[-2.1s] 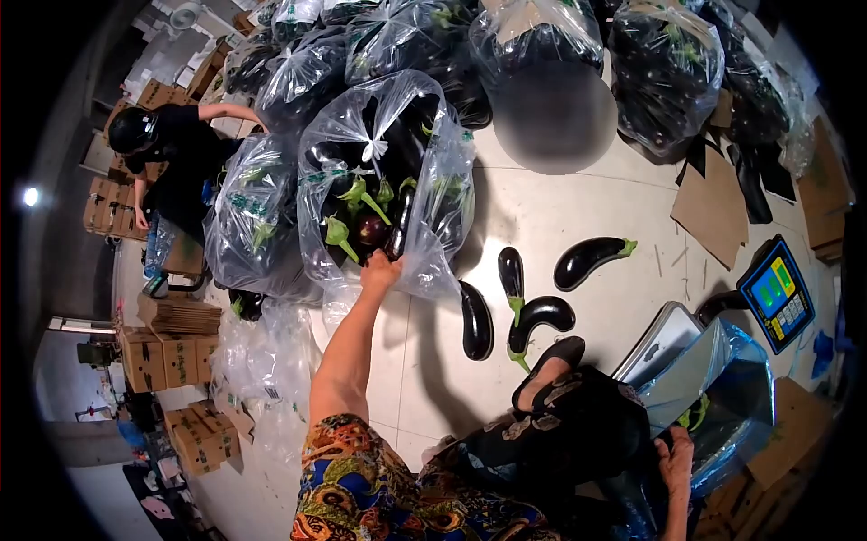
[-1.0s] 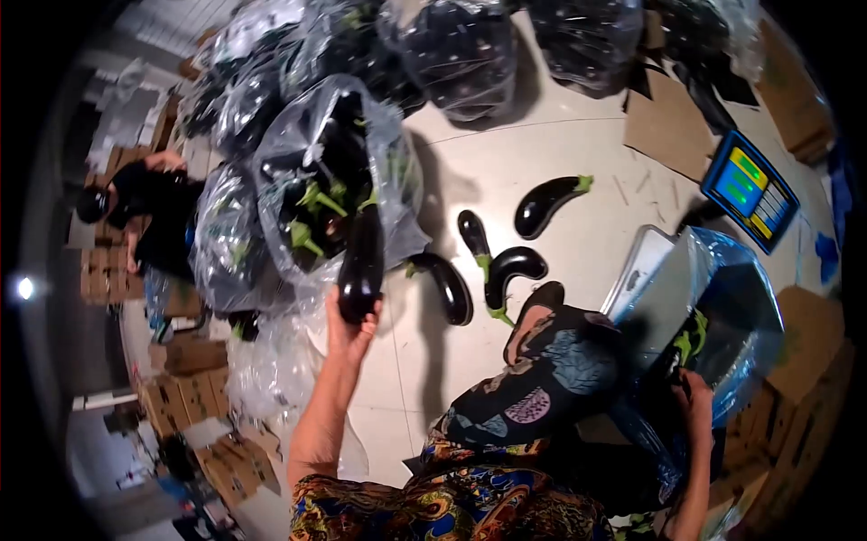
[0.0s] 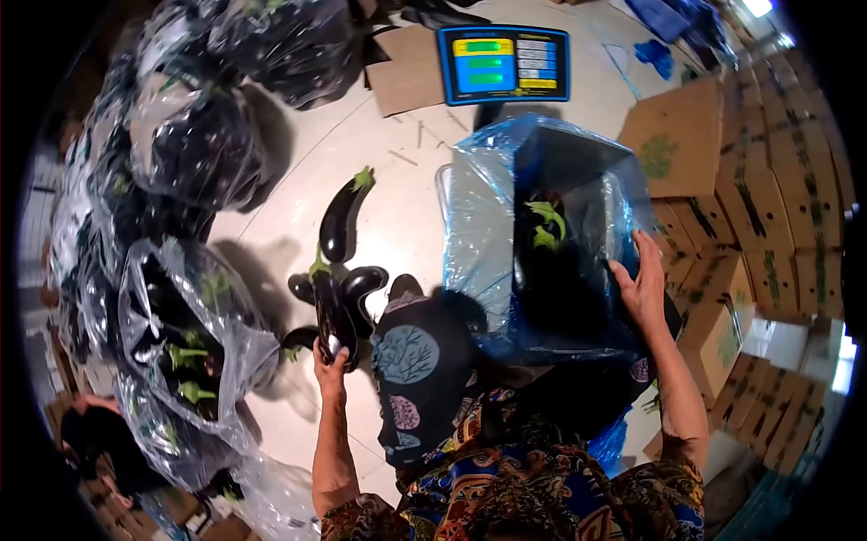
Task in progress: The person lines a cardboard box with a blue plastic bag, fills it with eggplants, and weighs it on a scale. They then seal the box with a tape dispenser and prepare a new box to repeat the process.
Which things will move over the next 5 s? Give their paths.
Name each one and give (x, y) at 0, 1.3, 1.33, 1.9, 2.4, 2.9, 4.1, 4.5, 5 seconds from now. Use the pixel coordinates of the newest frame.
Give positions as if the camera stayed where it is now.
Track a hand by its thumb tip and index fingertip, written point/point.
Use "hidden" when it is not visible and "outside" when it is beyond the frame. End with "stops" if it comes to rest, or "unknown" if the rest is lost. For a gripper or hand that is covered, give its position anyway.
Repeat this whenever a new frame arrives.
long dark purple eggplant: (333, 316) (332, 320) (332, 320) (332, 320) (320, 292) (326, 290) hidden hidden hidden
blue-lined box of eggplants: (555, 243) (334, 144) (333, 138) (316, 114) (312, 103) stops
empty cardboard box: (671, 142) (671, 142) (671, 142) (671, 142) (671, 142) (684, 141) (649, 285) (580, 278) (575, 270)
left hand: (342, 350)/(323, 337) (257, 109)/(256, 101) (258, 103)/(258, 92) (274, 82)/(272, 64) (341, 283)/(346, 281) (368, 290)/(370, 283) (563, 218)/(542, 182) (619, 187)/(549, 129) (521, 137)/(502, 98)
right hand: (615, 264)/(635, 233) (370, 158)/(376, 145) (362, 157)/(371, 144) (359, 171)/(358, 169) (667, 222)/(667, 223) (700, 185)/(702, 197) (662, 381)/(667, 359) (599, 399)/(612, 343) (645, 349)/(644, 348)

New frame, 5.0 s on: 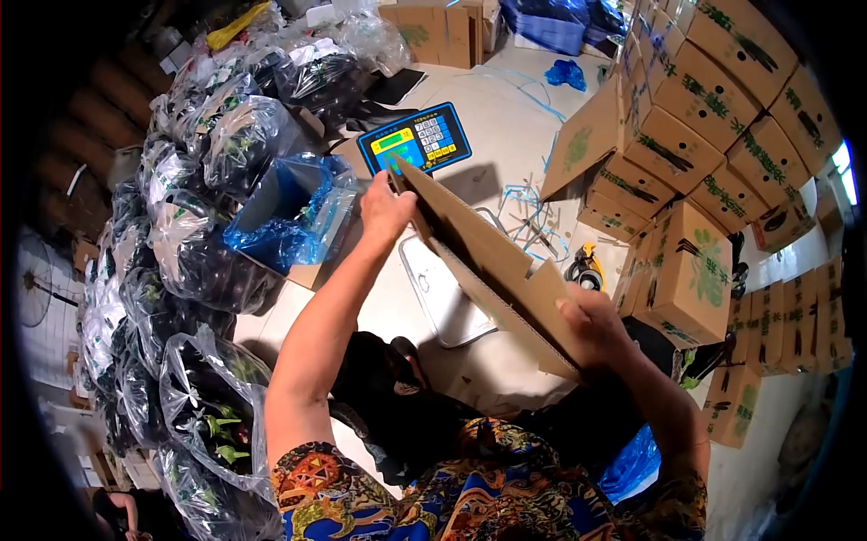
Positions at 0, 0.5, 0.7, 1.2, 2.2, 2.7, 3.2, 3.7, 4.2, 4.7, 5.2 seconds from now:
empty cardboard box: (485, 270) (484, 272) (486, 270) (493, 263) (474, 287) (472, 284) (472, 289) (467, 297) (476, 293) (475, 282) (483, 287)
yellow tape dispenser: (585, 269) (585, 269) (585, 269) (585, 269) (585, 269) (585, 269) (585, 269) (585, 278) (609, 223) (499, 218) (469, 229)
left hand: (407, 195)/(392, 174) (422, 265)/(423, 230) (446, 264)/(445, 261) (403, 241)/(377, 209) (426, 222)/(417, 199) (432, 213)/(426, 207) (424, 211)/(420, 209) (433, 209)/(430, 209) (425, 215)/(424, 210) (425, 213)/(423, 207) (407, 210)/(426, 218)
right hand: (562, 305)/(566, 307) (482, 273)/(484, 232) (462, 285)/(447, 250) (470, 269)/(459, 261) (514, 285)/(520, 246) (479, 275)/(485, 235) (597, 252)/(606, 243) (594, 289)/(602, 284) (615, 230)/(612, 217) (491, 247)/(509, 206) (469, 255)/(484, 219)

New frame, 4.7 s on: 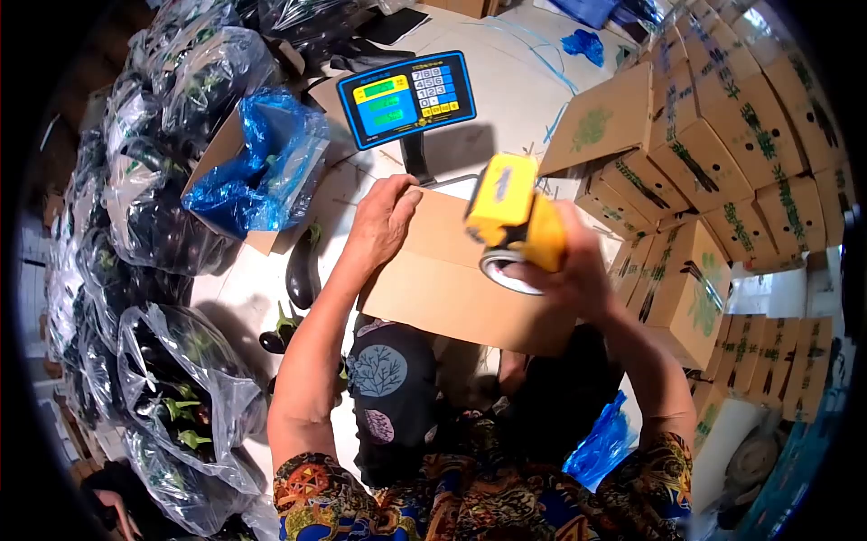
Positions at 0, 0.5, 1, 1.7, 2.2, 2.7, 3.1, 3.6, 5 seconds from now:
empty cardboard box: (461, 270) (469, 277) (469, 277) (469, 277) (449, 274) (453, 274) (446, 272) (476, 267) (499, 274)
yellow tape dispenser: (515, 223) (460, 230) (444, 227) (437, 241) (426, 244) (428, 239) (433, 238) (571, 276) (593, 310)
left hand: (415, 194)/(413, 184) (395, 198)/(417, 208) (408, 207)/(412, 227) (316, 213)/(322, 231) (387, 244)/(385, 253) (399, 220)/(408, 216) (414, 188)/(401, 164) (423, 188)/(407, 165) (425, 182)/(416, 161)
right hand: (503, 268)/(535, 215) (470, 267)/(498, 225) (463, 270)/(486, 219) (462, 281)/(484, 225) (460, 279)/(467, 231) (460, 272)/(466, 226) (461, 270)/(477, 224) (589, 308)/(608, 272) (599, 335)/(612, 298)

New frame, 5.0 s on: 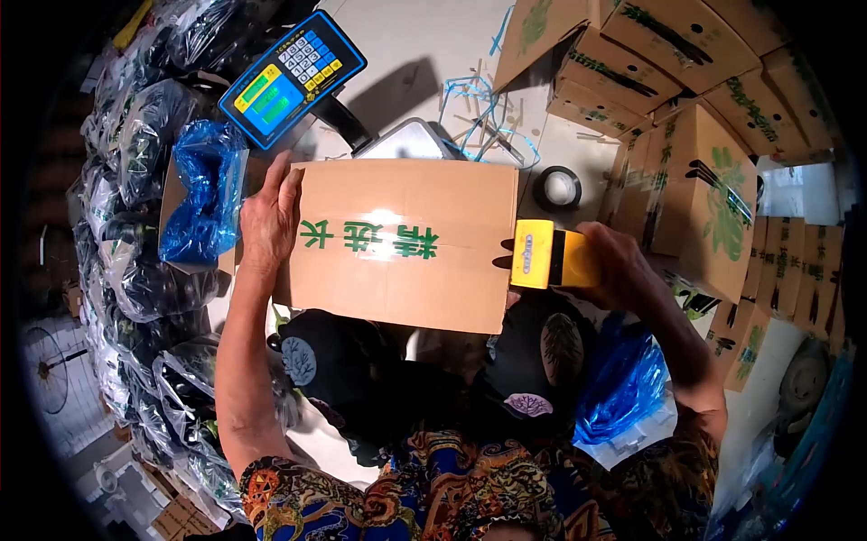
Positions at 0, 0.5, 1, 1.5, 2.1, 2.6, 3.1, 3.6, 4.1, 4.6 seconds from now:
empty cardboard box: (397, 246) (405, 243) (410, 229) (412, 210) (391, 231) (344, 227) (332, 249) (340, 264) (386, 245) (413, 262)
yellow tape dispenser: (551, 257) (561, 265) (548, 249) (559, 186) stops
left hand: (293, 174)/(287, 153) (294, 173)/(288, 151) (294, 174)/(290, 154) (292, 169)/(288, 151) (283, 169)/(282, 156) (224, 215)/(243, 208) (259, 212)/(266, 186) (285, 239)/(297, 218) (328, 235)/(357, 230) (292, 250)/(282, 229)
right hand: (570, 286)/(576, 236) (586, 292)/(595, 264) (539, 251)/(553, 234) (563, 181)/(572, 184) (514, 183)/(497, 167) (483, 167)/(461, 174) (391, 348)/(391, 332) (426, 183)/(426, 194) (443, 201)/(427, 207) (493, 266)/(496, 265)

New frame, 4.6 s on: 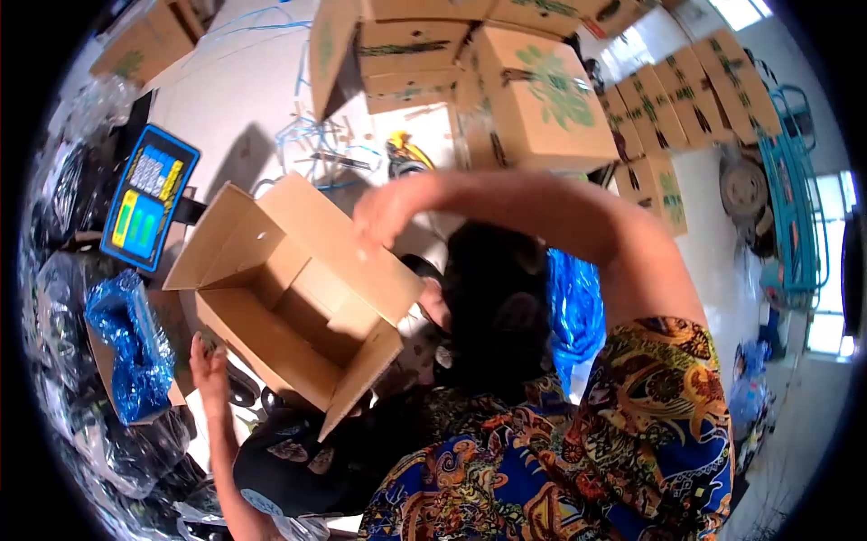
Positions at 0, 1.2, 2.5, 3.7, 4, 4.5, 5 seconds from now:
blue plastic bag: hidden (574, 310) (361, 339) (273, 274) (291, 290) (281, 294) (257, 299)
left hand: (217, 349)/(201, 336) (437, 368)/(416, 332) (217, 289)/(204, 248) (266, 343)/(267, 330) (317, 358)/(323, 341) (275, 331)/(266, 276) (195, 344)/(188, 319)
right hand: (366, 253)/(374, 254) (562, 302)/(566, 302) (500, 399)/(510, 368) (334, 239)/(331, 267) (304, 254)/(322, 275) (296, 287)/(289, 286) (333, 200)/(324, 203)

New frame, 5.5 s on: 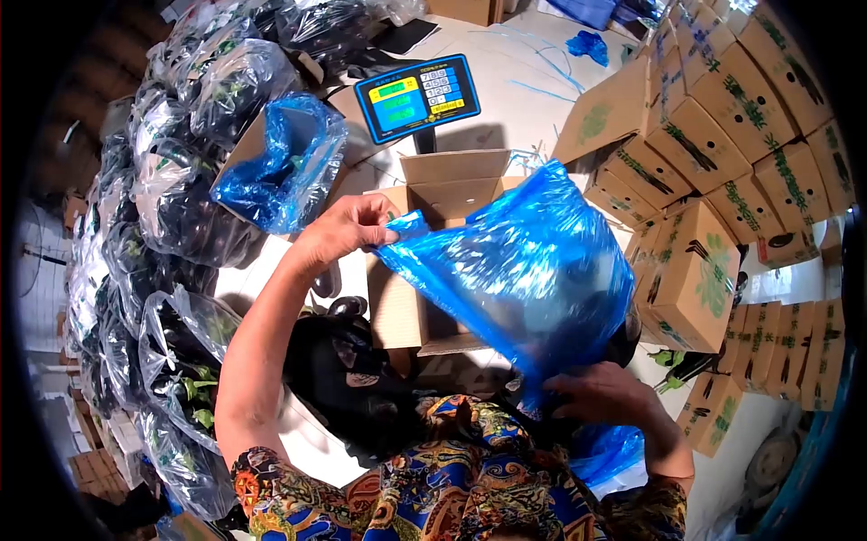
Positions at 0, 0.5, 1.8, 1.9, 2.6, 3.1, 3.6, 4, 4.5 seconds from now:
blue plastic bag: (522, 270) (505, 253) (447, 211) (434, 218) (430, 227) (430, 191) (419, 174) (439, 219) (453, 199)
left hand: (396, 239)/(394, 230) (418, 242)/(422, 231) (335, 199)/(334, 200) (309, 223)/(307, 221) (278, 243)/(280, 245) (283, 202)/(285, 205) (259, 198)/(263, 199) (310, 228)/(307, 231) (375, 247)/(371, 213)
right hand: (558, 408)/(551, 389) (432, 254)/(432, 245) (521, 193)/(504, 189) (528, 202)/(512, 199) (620, 163)/(609, 161) (591, 117)/(570, 128) (556, 72)/(539, 85) (558, 191)/(565, 196) (580, 210)/(577, 217)

